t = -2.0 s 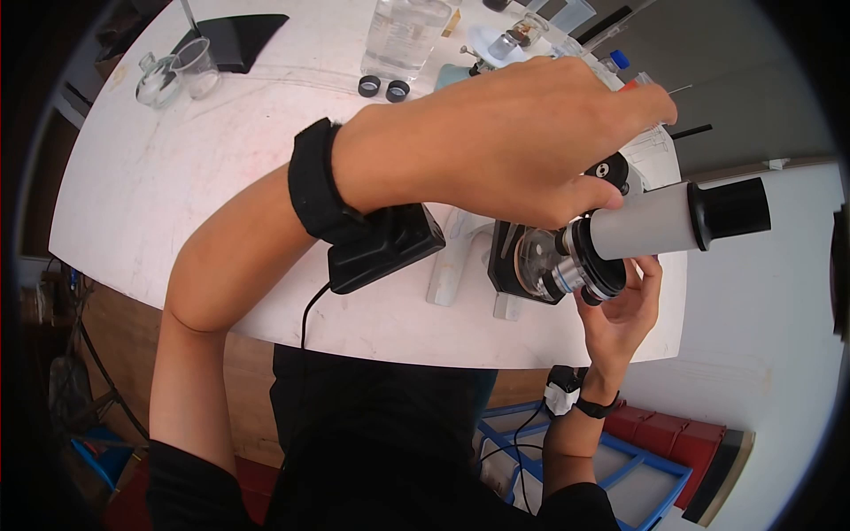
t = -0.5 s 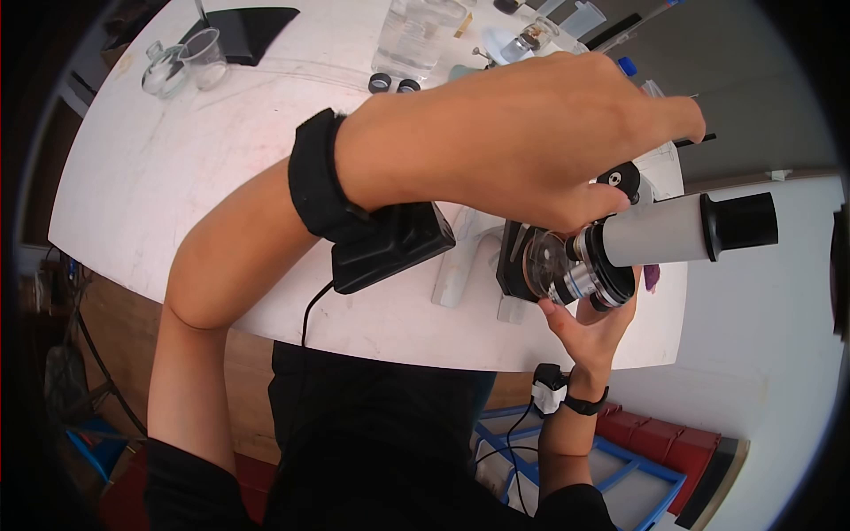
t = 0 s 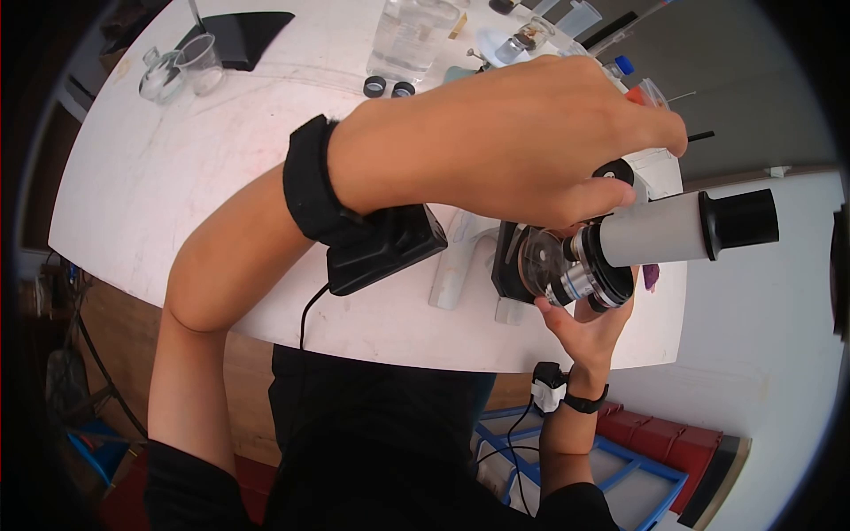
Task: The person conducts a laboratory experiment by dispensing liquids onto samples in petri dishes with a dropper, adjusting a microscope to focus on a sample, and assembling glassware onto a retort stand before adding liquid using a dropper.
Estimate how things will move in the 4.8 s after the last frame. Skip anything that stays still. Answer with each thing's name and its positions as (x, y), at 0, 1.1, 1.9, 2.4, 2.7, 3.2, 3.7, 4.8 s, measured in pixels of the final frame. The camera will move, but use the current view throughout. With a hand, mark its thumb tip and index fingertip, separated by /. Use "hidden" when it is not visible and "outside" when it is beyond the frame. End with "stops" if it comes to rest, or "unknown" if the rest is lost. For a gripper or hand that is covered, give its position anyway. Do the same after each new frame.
black microscope focus knob: (614, 177) (613, 181) (622, 186) (622, 183) (629, 185) (634, 189) (639, 195) (634, 217)
clear petri dish with sample: (543, 263) (541, 267) (544, 271) (544, 274) (547, 282) (556, 284) (567, 285) hidden
left hand: (616, 186)/(649, 150) (598, 198)/(613, 160) (616, 211)/(605, 161) (617, 208)/(588, 165) (621, 213)/(592, 173) (626, 214)/(598, 172) (628, 230)/(625, 177) (642, 255)/(620, 186)
right hand: (541, 304)/(605, 229) (550, 310)/(617, 227) (540, 318)/(584, 245) (538, 325)/(573, 255) (534, 337)/(568, 265) (536, 332)/(575, 228) (539, 343)/(578, 195) (759, 294)/(754, 234)

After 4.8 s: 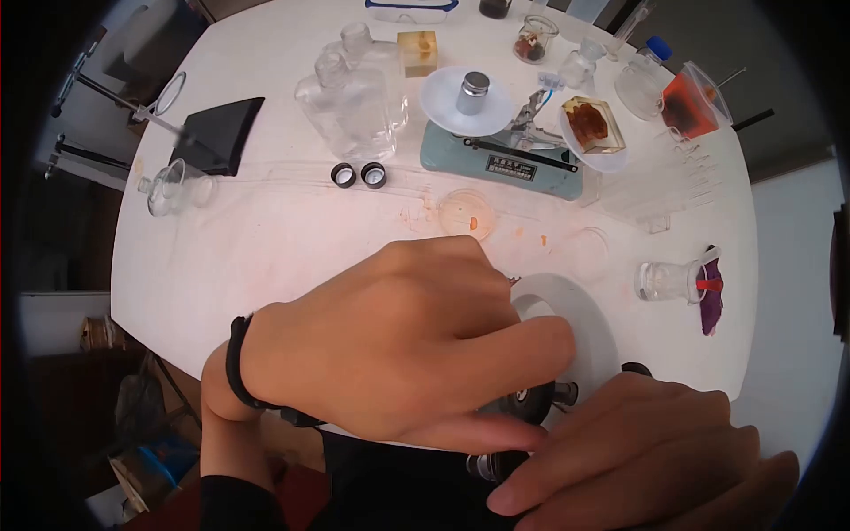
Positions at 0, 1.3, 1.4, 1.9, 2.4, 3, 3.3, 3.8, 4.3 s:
black microscope focus knob: (526, 400) (556, 402) (555, 402) (553, 413) (554, 410) (559, 402) (556, 405) (551, 414) hidden
left hand: (514, 452)/(525, 347) (524, 456)/(501, 353) (522, 456)/(503, 353) (525, 455)/(525, 352) (514, 454)/(517, 349) (511, 456)/(499, 347) (521, 454)/(510, 347) (525, 448)/(518, 352) (528, 397)/(535, 356)
right hand: outside outside/(631, 487) (567, 524)/(625, 480) (557, 481)/(600, 457) (546, 452)/(585, 452) (550, 429)/(576, 449) (548, 417)/(574, 448) (557, 421)/(576, 469) (562, 413)/(579, 464)

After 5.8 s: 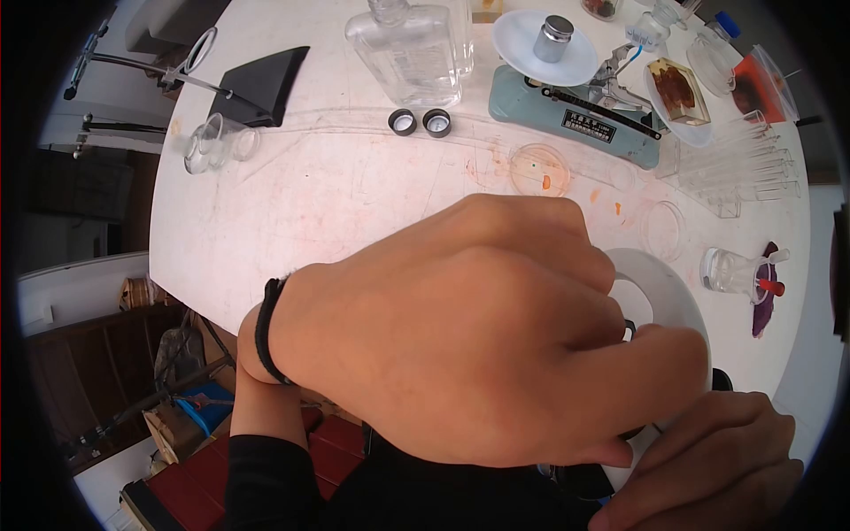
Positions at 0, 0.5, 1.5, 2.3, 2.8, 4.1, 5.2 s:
black microscope focus knob: hidden (624, 361) (615, 381) (610, 367) hidden hidden (616, 353)
left hand: (599, 447)/(645, 355) (606, 436)/(647, 340) (646, 439)/(650, 375) (646, 415)/(649, 365) (665, 419)/(655, 353) (619, 470)/(652, 342) (623, 417)/(622, 346)
right hand: (667, 381)/(674, 430) (675, 374)/(684, 416) (690, 361)/(700, 393) (702, 355)/(714, 375) (709, 350)/(722, 365) (724, 341)/(737, 339) (734, 334)/(747, 319)

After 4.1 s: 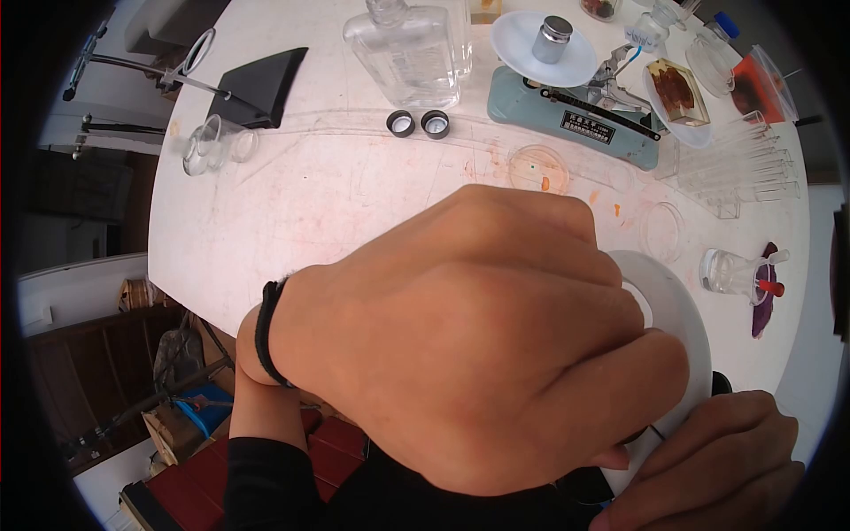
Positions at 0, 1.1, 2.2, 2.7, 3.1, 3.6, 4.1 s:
black microscope focus knob: hidden (615, 356) (613, 399) (614, 398) (614, 395) (613, 391) (610, 372)
left hand: (618, 473)/(651, 346) (622, 420)/(621, 350) (639, 443)/(638, 377) (642, 444)/(639, 382) (652, 425)/(644, 356) (645, 448)/(640, 379) (656, 434)/(642, 362)
right hand: (724, 345)/(737, 342) (734, 338)/(747, 322) (743, 337)/(754, 308) (745, 338)/(755, 296) (747, 337)/(756, 291) (750, 337)/(760, 286) (753, 339)/(760, 278)

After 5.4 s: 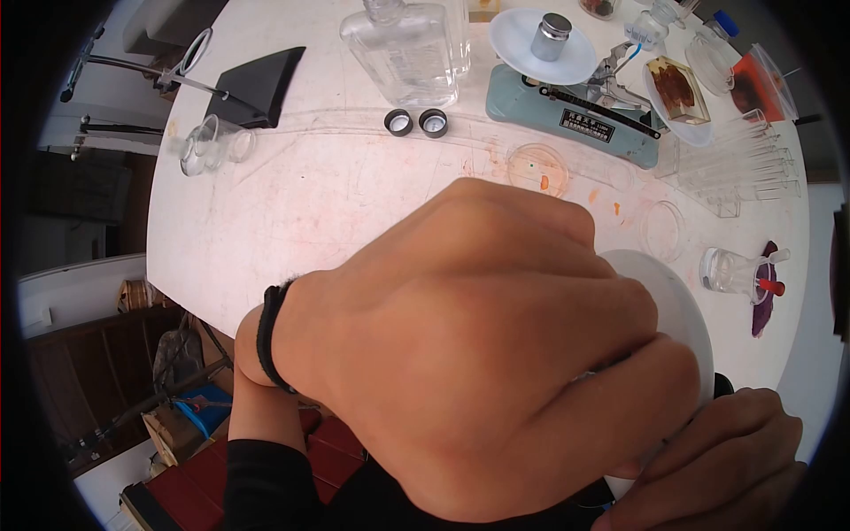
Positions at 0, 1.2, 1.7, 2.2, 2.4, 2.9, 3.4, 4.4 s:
left hand: (655, 481)/(647, 352) (618, 497)/(654, 352) (623, 490)/(658, 353) (623, 486)/(635, 362) (629, 476)/(634, 355) (644, 457)/(636, 358) (633, 465)/(646, 355) (622, 471)/(639, 349)
right hand: (761, 345)/(767, 266) (764, 352)/(771, 259) (764, 356)/(770, 256) (761, 360)/(768, 251) (761, 361)/(768, 250) (762, 364)/(768, 247) (762, 370)/(770, 247) (760, 383)/(770, 245)

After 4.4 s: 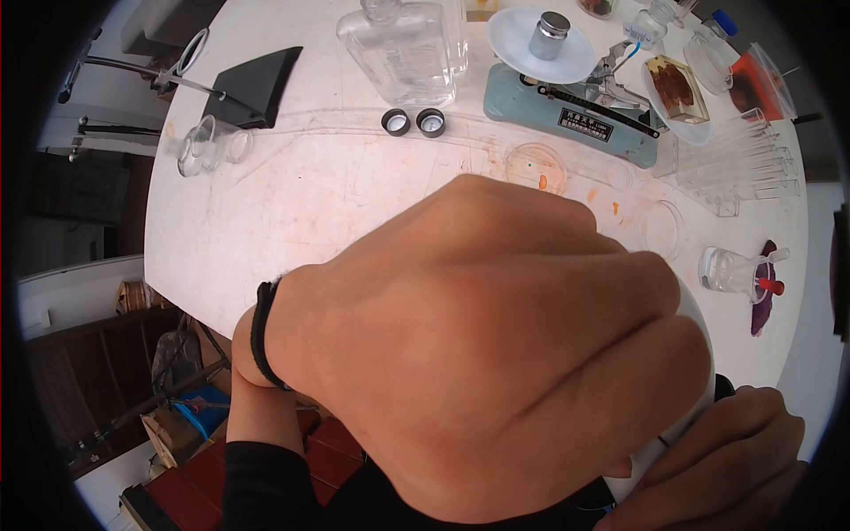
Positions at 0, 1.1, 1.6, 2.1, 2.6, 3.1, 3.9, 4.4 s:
left hand: (622, 474)/(639, 350) (657, 488)/(676, 359) (639, 463)/(640, 352) (657, 480)/(667, 356) (643, 465)/(639, 357) (656, 481)/(668, 357) (658, 473)/(674, 363) (641, 452)/(638, 357)
right hand: (762, 384)/(771, 244) (757, 392)/(769, 241) (755, 396)/(768, 239) (751, 401)/(763, 238) (749, 404)/(761, 237) (744, 410)/(760, 236) (739, 417)/(756, 237) (734, 419)/(753, 236)

